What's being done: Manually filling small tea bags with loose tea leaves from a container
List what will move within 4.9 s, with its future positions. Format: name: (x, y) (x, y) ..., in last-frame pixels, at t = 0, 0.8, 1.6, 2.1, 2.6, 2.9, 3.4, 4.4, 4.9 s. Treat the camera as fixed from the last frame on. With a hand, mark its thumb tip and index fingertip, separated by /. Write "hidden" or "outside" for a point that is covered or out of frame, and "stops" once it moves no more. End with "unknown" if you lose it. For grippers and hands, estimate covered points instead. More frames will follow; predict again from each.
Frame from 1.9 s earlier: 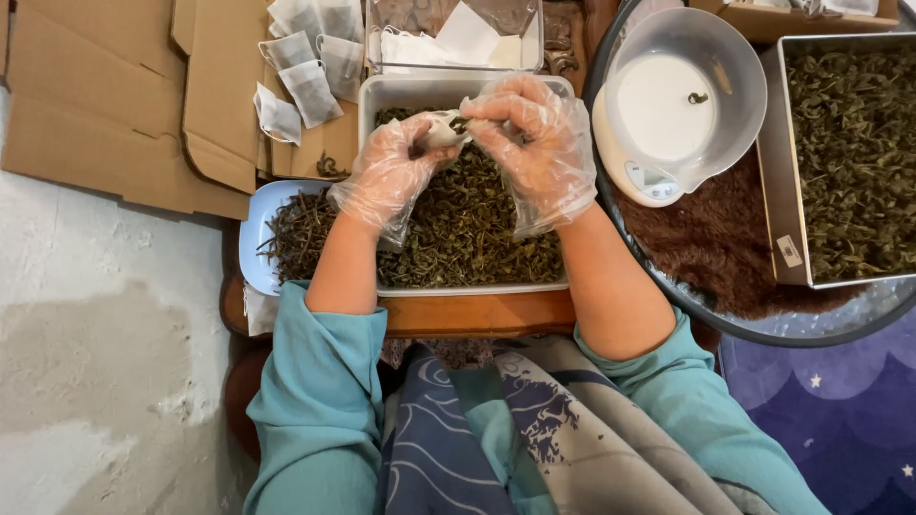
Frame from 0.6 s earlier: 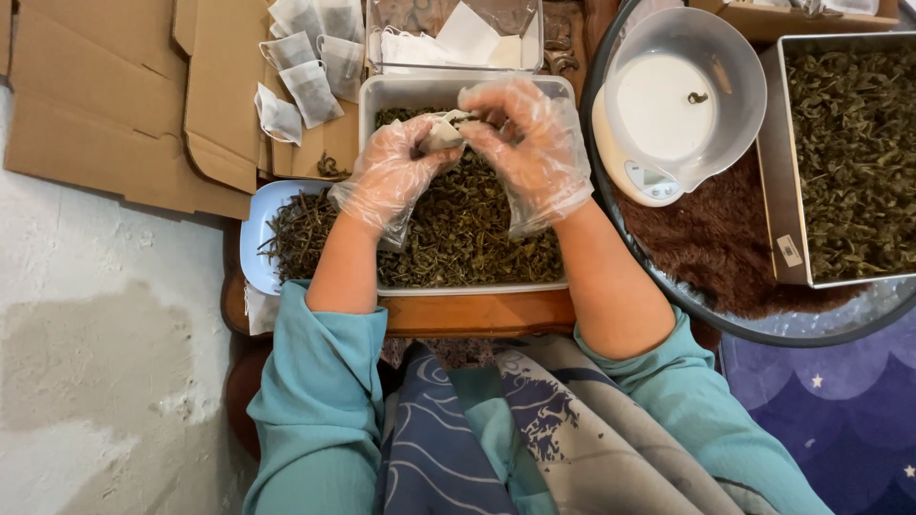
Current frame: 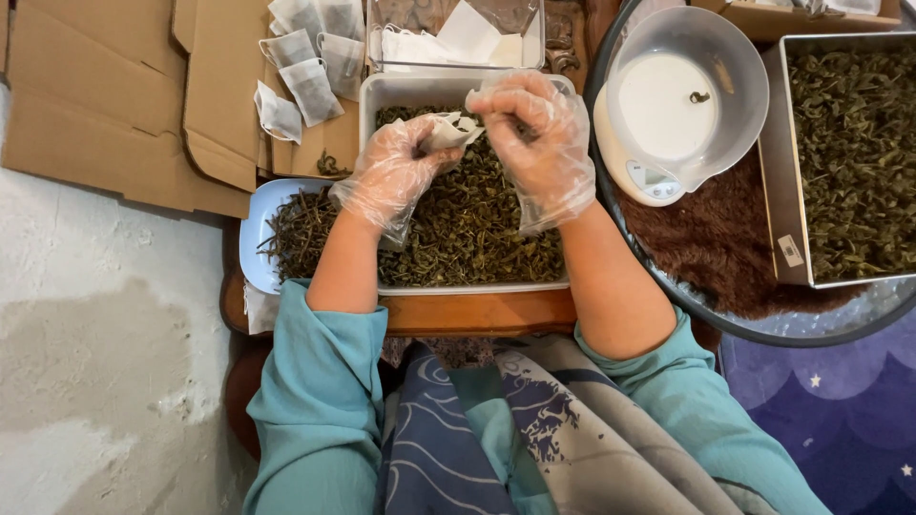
pinch of tea leaves: (465, 126) (464, 127) (471, 120) (449, 110) hidden hidden hidden hidden hidden
pinch of tea leaves: hidden hidden hidden hidden hidden hidden (470, 159) (473, 127) (475, 106)
left hand: (466, 152)/(459, 143) (466, 156)/(461, 141) (468, 157)/(457, 144) (457, 142)/(453, 119) (465, 133)/(446, 113) (459, 138)/(442, 114) (466, 133)/(448, 108) (461, 148)/(457, 128) (463, 148)/(454, 141)
right hand: (483, 107)/(475, 105) (507, 95)/(503, 72) (491, 105)/(476, 89) (498, 90)/(494, 79) (474, 166)/(472, 156) (470, 175)/(475, 163) (466, 168)/(475, 159) (491, 105)/(483, 104) (489, 102)/(489, 94)

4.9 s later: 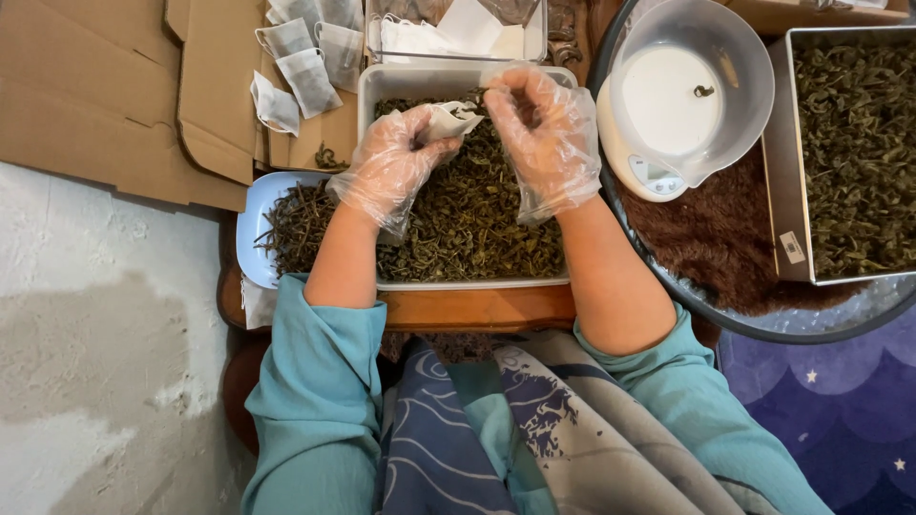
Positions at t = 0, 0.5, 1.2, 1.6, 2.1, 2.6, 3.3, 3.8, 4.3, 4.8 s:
pinch of tea leaves: (475, 99) (460, 117) (455, 116) hidden hidden hidden hidden hidden hidden hidden
left hand: (463, 142)/(453, 135) (464, 144)/(439, 150) (467, 145)/(451, 149) (464, 141)/(464, 137) (471, 149)/(472, 126) (470, 147)/(456, 149) (464, 137)/(465, 109) (467, 141)/(465, 116) (459, 125)/(458, 114) (446, 116)/(442, 120)
right hand: (490, 95)/(490, 86) (476, 113)/(469, 106) (469, 117)/(468, 105) (452, 126)/(459, 119) (456, 126)/(462, 120) (463, 123)/(454, 113) (456, 123)/(452, 114) (462, 124)/(469, 125) (463, 120)/(466, 98) (445, 141)/(453, 120)

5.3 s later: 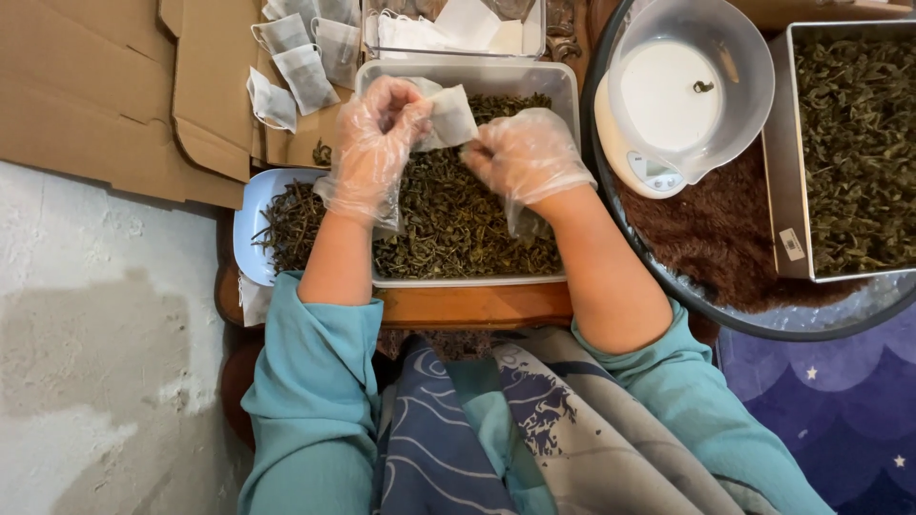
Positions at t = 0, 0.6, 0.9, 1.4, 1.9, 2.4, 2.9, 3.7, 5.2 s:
white tea bag: (448, 119) (575, 75) (713, 78) (678, 124) stops
left hand: (429, 105)/(425, 108) (567, 51)/(555, 41) (704, 61)/(701, 44) (661, 60)/outside (652, 281)/(702, 200) (663, 283)/(672, 198) (666, 274)/(676, 189) (684, 277)/(688, 189) (677, 280)/(700, 208)
right hand: (461, 155)/(491, 166) (472, 182)/(487, 189) (469, 187)/(469, 173) (458, 198)/(448, 163) (453, 190)/(457, 164) stops

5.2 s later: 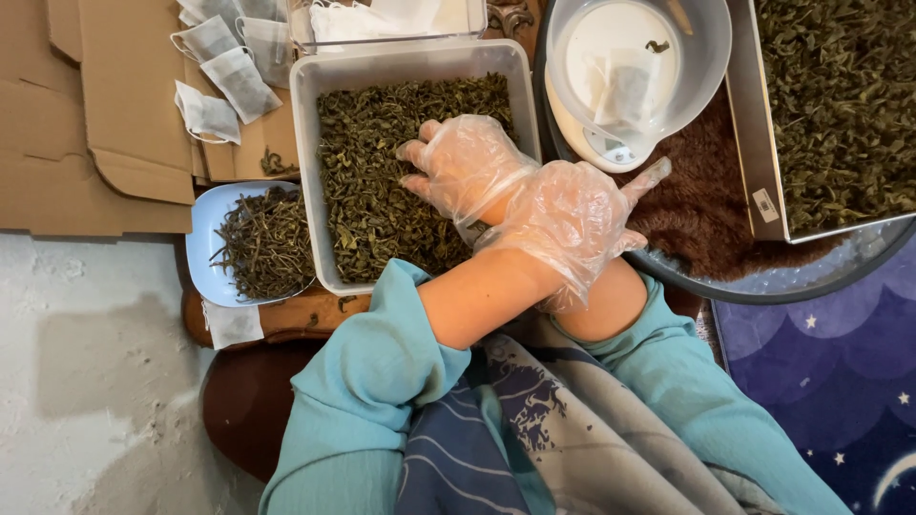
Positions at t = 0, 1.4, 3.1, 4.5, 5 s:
white tea bag: (627, 89) (627, 89) (642, 31) (388, 165) (408, 192)
left hand: (643, 254)/(661, 176) (674, 236)/(620, 218) (595, 62)/(642, 32) (384, 167)/(370, 152) (407, 178)/(396, 173)
right hand: (408, 184)/(416, 160) (412, 184)/(419, 159) (412, 180)/(405, 148) (385, 173)/(370, 151) (404, 186)/(393, 178)

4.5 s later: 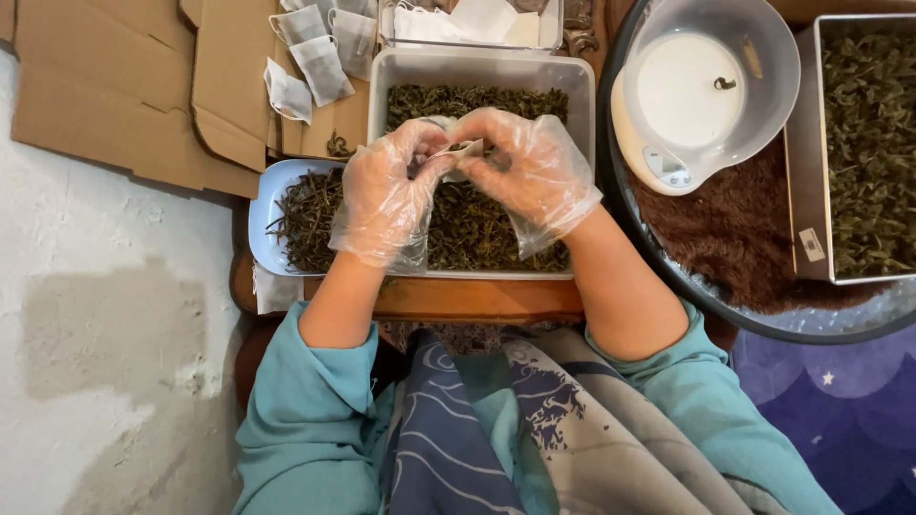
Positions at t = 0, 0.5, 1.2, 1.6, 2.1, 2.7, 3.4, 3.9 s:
white tea bag: (458, 157) (471, 186) (474, 187) (466, 180) (474, 187) (480, 191) (474, 168) (456, 159)
left hand: (455, 159)/(445, 143) (474, 172)/(463, 166) (494, 207)/(475, 154) (487, 196)/(481, 174) (489, 182)/(479, 159) (475, 178)/(473, 176) (447, 161)/(443, 161) (431, 158)/(430, 159)
right hand: (458, 163)/(449, 140) (472, 178)/(464, 169) (487, 168)/(483, 163) (477, 177)/(484, 166) (480, 175)/(482, 172) (469, 190)/(464, 150) (489, 192)/(475, 130) (464, 270)/(494, 278)

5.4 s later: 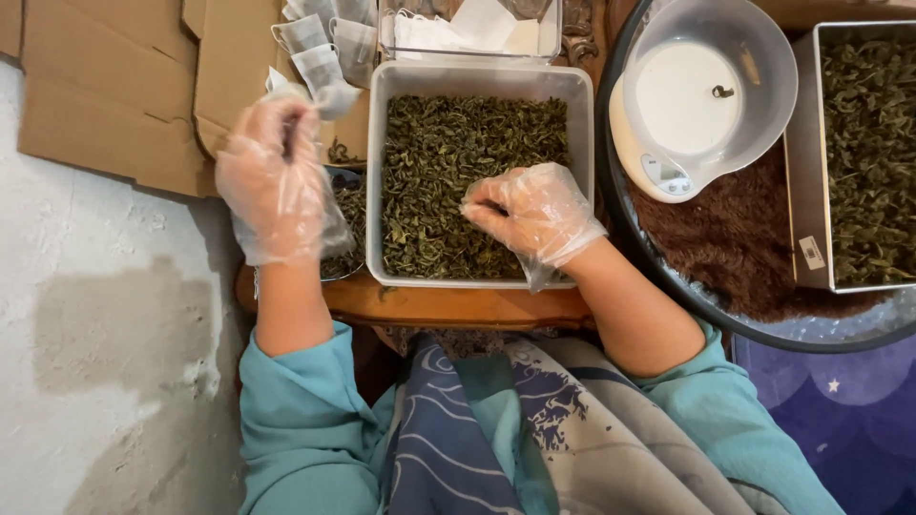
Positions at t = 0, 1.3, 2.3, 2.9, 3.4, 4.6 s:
left hand: (318, 107)/(316, 113) (399, 133)/(387, 118) (402, 140)/(394, 123) (472, 183)/(475, 171) (477, 182)/(474, 163) (472, 183)/(481, 174)
right hand: (471, 212)/(476, 204) (478, 99)/(477, 60) (497, 26)/(514, 27) (495, 180)/(485, 175) (503, 186)/(500, 168) (499, 188)/(486, 189)

